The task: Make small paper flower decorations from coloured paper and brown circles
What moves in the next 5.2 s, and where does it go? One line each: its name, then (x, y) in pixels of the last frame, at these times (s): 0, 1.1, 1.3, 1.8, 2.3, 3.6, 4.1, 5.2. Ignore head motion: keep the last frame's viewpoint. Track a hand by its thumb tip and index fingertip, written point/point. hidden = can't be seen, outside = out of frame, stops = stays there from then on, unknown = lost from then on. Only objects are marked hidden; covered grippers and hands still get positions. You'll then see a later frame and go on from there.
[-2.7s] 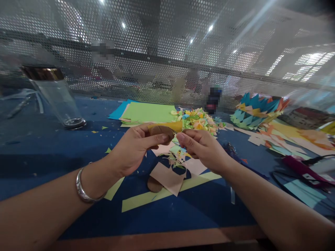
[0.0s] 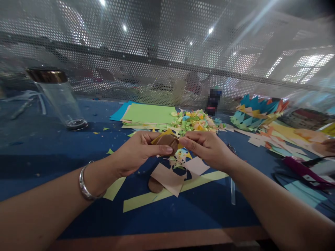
small thread snips: (179, 139) (177, 145) (178, 145) (183, 140) (185, 132) (179, 131) hidden (179, 135)
larger brown circle: (167, 144) (167, 153) (167, 153) (167, 150) (168, 146) (162, 131) (161, 130) (169, 141)
yellow paper circle: (165, 134) (162, 145) (162, 145) (163, 143) (168, 134) (163, 122) (162, 121) (168, 131)
left hand: (176, 150)/(178, 148) (172, 163)/(176, 163) (171, 162)/(176, 162) (171, 159)/(177, 159) (172, 140)/(177, 140) (168, 129)/(171, 127) (166, 129)/(170, 127) (173, 140)/(177, 143)
right hand: (180, 140)/(195, 151) (177, 150)/(192, 157) (177, 151)/(192, 158) (175, 150)/(180, 148) (177, 140)/(180, 141) (183, 132)/(187, 149) unknown

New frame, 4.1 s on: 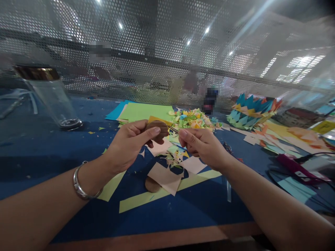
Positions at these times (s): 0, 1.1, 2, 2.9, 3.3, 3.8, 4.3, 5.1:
small thread snips: hidden (176, 134) (175, 136) (176, 137) (175, 137) (174, 139) (173, 141) (172, 144)
larger brown circle: (158, 130) (165, 140) (162, 139) (163, 140) (164, 142) (164, 146) (163, 148) (161, 152)
yellow paper circle: (158, 121) (165, 130) (165, 130) (163, 131) hidden hidden hidden hidden
yellow paper offcut with tangled scraps: hidden hidden (170, 152) (169, 155) (172, 157) (171, 159) (172, 160) (171, 163)
left hand: (162, 128)/(166, 126) (170, 139)/(173, 142) (169, 141)/(172, 141) (170, 143)/(171, 146) (172, 145)/(173, 147) (172, 149)/(174, 152) (171, 152)/(169, 160) (168, 159)/(165, 166)

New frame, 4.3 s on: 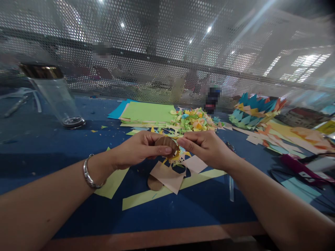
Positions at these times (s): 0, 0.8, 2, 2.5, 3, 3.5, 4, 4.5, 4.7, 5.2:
small thread snips: (176, 139) (174, 143) (184, 135) (188, 134) (194, 128) (196, 124) (192, 130) (194, 129) (194, 130) (196, 127)
larger brown circle: (166, 146) (164, 150) (145, 165) (137, 150) stops
small pale pink paper piece: hidden hidden (162, 145) (162, 145) (162, 145) (162, 145) (162, 145) (162, 145) (164, 149) (159, 132)
yellow paper offcut with tangled scraps: (174, 158) (173, 162) (177, 165) (177, 165) (177, 153) (178, 141) (173, 139) stops
left hand: (174, 151)/(172, 158) (171, 157)/(168, 164) (153, 161)/(152, 151) (144, 153)/(146, 142) unknown
right hand: (178, 142)/(195, 152) (175, 147)/(193, 154) (177, 137)/(194, 145) (180, 136)/(196, 142) (185, 129)/(203, 137) (189, 125)/(205, 133) (184, 130)/(198, 137) (184, 129)/(199, 137) (184, 131)/(198, 137) (187, 126)/(200, 135)

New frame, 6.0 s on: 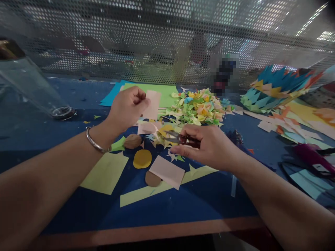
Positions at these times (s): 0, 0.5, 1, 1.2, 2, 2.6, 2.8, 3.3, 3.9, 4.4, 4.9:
small thread snips: (183, 139) (170, 159) (159, 174) (170, 154) (181, 128) (179, 130) (180, 127) (187, 121) (191, 122) (191, 121) (183, 114)
smaller brown circle: (153, 178) (153, 178) (151, 175) (155, 167) (171, 135) (170, 136) (170, 136) (172, 130) (176, 129) (175, 129) (167, 117)
small pale pink paper piece: (151, 105) (144, 102) (156, 110) (160, 115) (176, 119) (176, 121) (177, 119) (176, 119) (178, 119) (177, 119) (164, 101)
pale pink paper rectangle: (167, 172) (172, 167) (171, 164) stops
left hand: (150, 103)/(145, 103) (147, 101)/(144, 99) (159, 111)/(158, 106) (164, 116)/(163, 113) (176, 128)/(177, 123) (177, 138)/(179, 124) (176, 135)/(178, 121) (176, 131)/(176, 116) (172, 142)/(176, 131) (182, 132)/(178, 132) (173, 114)/(171, 114)
right hand: (172, 150)/(186, 147) (171, 166)/(170, 161) (158, 180)/(158, 172) (169, 158)/(167, 158) (179, 133)/(183, 137) (177, 134)/(189, 139) (176, 132)/(188, 137) (176, 129)/(185, 129) (180, 127)/(187, 130) (179, 127)/(184, 129) (189, 112)/(186, 129)

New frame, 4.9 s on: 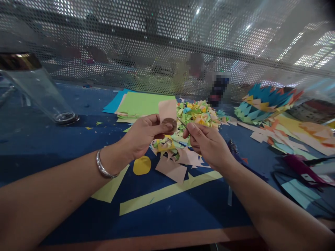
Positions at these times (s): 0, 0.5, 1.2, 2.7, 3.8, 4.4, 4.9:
small pale pink paper piece: (168, 112) (173, 115) (177, 116) (181, 119) (183, 121) stops
left hand: (175, 124)/(173, 124) (180, 129)/(176, 129) (177, 129)/(174, 132) (176, 130)/(177, 133) (175, 132)/(172, 137) (176, 133)/(175, 137) (177, 131)/(175, 137)
right hand: (190, 123)/(186, 138) (188, 126)/(188, 143) (187, 128)/(191, 145) (186, 130)/(192, 145) (187, 128)/(192, 145) stops

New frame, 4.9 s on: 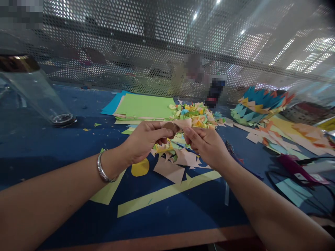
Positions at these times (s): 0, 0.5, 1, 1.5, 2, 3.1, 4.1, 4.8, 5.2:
small thread snips: (182, 130) (181, 130) (181, 131) (183, 127) (190, 127) (182, 126) (181, 132) stops
smaller brown circle: (170, 130) (171, 131) (172, 132) (173, 137) (175, 136) (176, 132) (173, 135) (172, 136) (171, 137)
left hand: (175, 132)/(173, 138) (176, 134)/(175, 138) (174, 137)/(178, 137) (176, 143)/(181, 146) (182, 136)/(180, 140) (179, 133)/(179, 137) (176, 135)/(175, 141) (176, 137)/(172, 142) (174, 139)/(168, 145)
right hand: (185, 129)/(190, 145) (184, 129)/(191, 146) (184, 130)/(191, 146) (183, 133)/(187, 143) (181, 134)/(187, 138) (186, 129)/(191, 146) (184, 132)/(193, 149) stops

